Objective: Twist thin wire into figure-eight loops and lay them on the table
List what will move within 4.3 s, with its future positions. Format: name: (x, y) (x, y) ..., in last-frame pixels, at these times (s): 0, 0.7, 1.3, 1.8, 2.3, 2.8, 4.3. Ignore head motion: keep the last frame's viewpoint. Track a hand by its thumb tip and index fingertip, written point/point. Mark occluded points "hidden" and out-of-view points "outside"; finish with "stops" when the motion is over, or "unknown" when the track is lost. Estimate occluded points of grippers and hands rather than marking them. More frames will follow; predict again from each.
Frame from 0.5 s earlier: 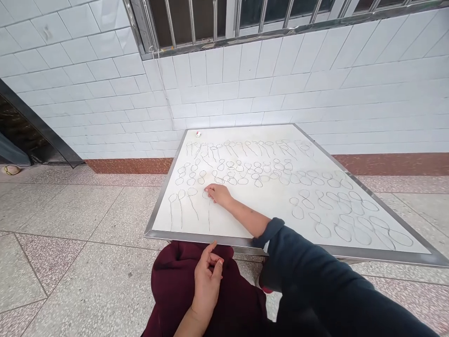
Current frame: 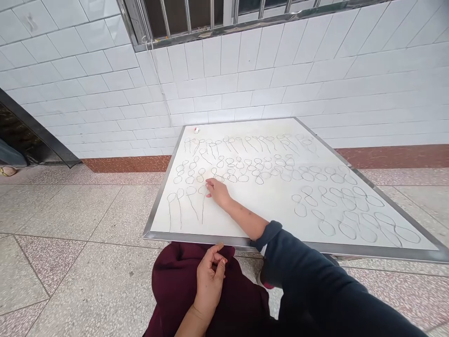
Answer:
thin wire loop: (299, 205) (299, 205) (299, 205) (299, 205) (291, 212) (276, 272) (269, 281)
left hand: (225, 258)/(222, 245) (226, 259)/(224, 246) (222, 257)/(219, 245) (223, 255)/(219, 243) (230, 261)/(227, 250) (264, 261)/(251, 239) (264, 281)/(251, 248)
right hand: (209, 185)/(206, 182) (203, 192)/(202, 190) (215, 204)/(209, 203) (291, 215)/(284, 210) (295, 217)/(290, 218) (288, 265)/(281, 268) (275, 275)/(265, 261)

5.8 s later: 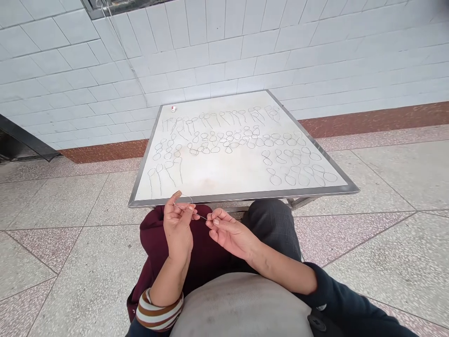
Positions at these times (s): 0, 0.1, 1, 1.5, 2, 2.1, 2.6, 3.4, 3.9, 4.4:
thin wire loop: (199, 215) (197, 215) (195, 212) (194, 213) (191, 216) (194, 213) (197, 206) (205, 206) stops
left hand: (192, 205)/(180, 193) (185, 203)/(172, 191) (193, 206)/(179, 192) (190, 206)/(176, 192) (186, 206)/(171, 192) (192, 207)/(177, 192) (193, 209)/(183, 193) (201, 210)/(186, 193) (207, 214)/(190, 195) (206, 214)/(191, 199)
right hand: (214, 219)/(217, 217) (216, 219)/(218, 219) (204, 222)/(201, 225) (202, 227)/(196, 227) (209, 221)/(207, 219) (202, 221)/(203, 218) (204, 217)/(200, 221) (206, 213)/(205, 222) (208, 212)/(208, 220) (209, 211)/(203, 210)

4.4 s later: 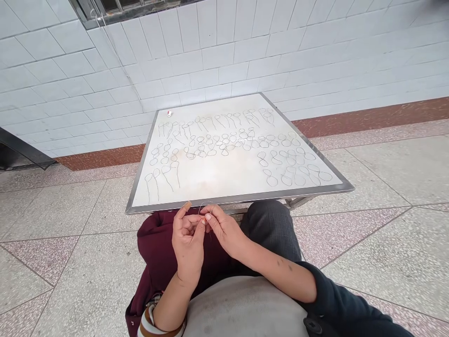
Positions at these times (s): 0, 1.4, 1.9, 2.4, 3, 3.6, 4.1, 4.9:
thin wire loop: (203, 214) (205, 214) (207, 218) (208, 221) (207, 220) (194, 215) (193, 217) (195, 225)
left hand: (204, 219)/(189, 204) (205, 216)/(190, 201) (206, 218)/(192, 202) (210, 221)/(194, 201) (204, 219)/(188, 202) (192, 216)/(178, 204) stops
right hand: (207, 216)/(201, 214) (208, 212)/(203, 205) (210, 211)/(200, 202) (204, 210)/(199, 210) (209, 209)/(203, 201) (201, 224)/(199, 229) (200, 229)/(195, 229) (199, 223)/(200, 224)

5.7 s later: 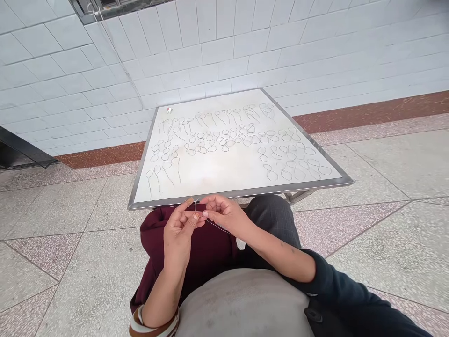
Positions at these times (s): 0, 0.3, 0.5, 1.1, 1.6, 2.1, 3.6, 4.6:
thin wire loop: (204, 215) (205, 214) (204, 213) (198, 210) (199, 212) (183, 205) (189, 171) (185, 165)
left hand: (197, 214)/(191, 200) (202, 215)/(194, 201) (200, 213)/(191, 200) (197, 210)/(185, 196) (197, 207)/(189, 194) (181, 201)/(175, 190) (185, 215)/(186, 207) (172, 226)/(170, 213)
right hand: (204, 214)/(201, 205) (203, 213)/(204, 208) (204, 211)/(205, 208) (202, 215)/(201, 219) (204, 220)/(202, 224) (220, 223)/(218, 230) (197, 178)/(197, 180) (201, 219)/(197, 211)

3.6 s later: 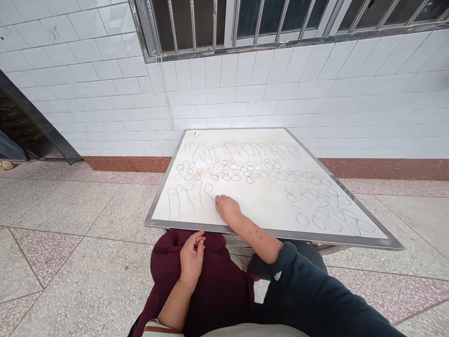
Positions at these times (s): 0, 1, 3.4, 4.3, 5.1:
left hand: (202, 242)/(204, 233) (188, 251)/(186, 235) (212, 276)/(205, 240) (210, 258)/(204, 240) (254, 215)/(249, 210)
right hand: (218, 203)/(217, 205) (218, 250)/(213, 239) (352, 286)/(341, 277) (314, 244)/(307, 245) (305, 212)/(303, 215)

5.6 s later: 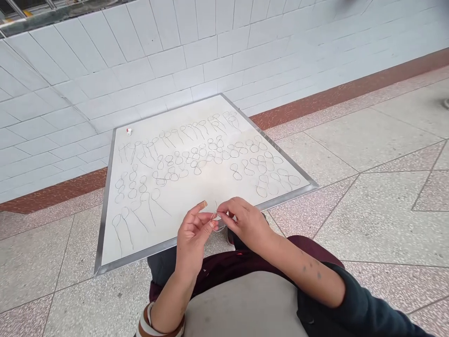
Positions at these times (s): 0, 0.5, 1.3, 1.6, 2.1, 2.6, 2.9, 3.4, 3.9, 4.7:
thin wire loop: (217, 216) (216, 237) (215, 254) (210, 253) (204, 242) (206, 249) (199, 255) (196, 254) (194, 252) (198, 254)
left hand: (213, 220)/(206, 203) (208, 236)/(203, 220) (212, 256)/(206, 236) (205, 265)/(198, 233) (182, 245)/(176, 224) (201, 248)/(193, 234) (192, 251)/(182, 231) (192, 257)/(185, 235) (194, 257)/(188, 236) (200, 259)/(195, 239)
right hand: (222, 212)/(219, 214) (219, 232)/(217, 234) (214, 248)/(217, 248) (217, 247)/(216, 249) (218, 238)/(217, 239) (210, 245)/(208, 246) (210, 254)/(204, 256) (224, 262)/(220, 264) (224, 276)/(228, 263) (209, 266)/(205, 268)

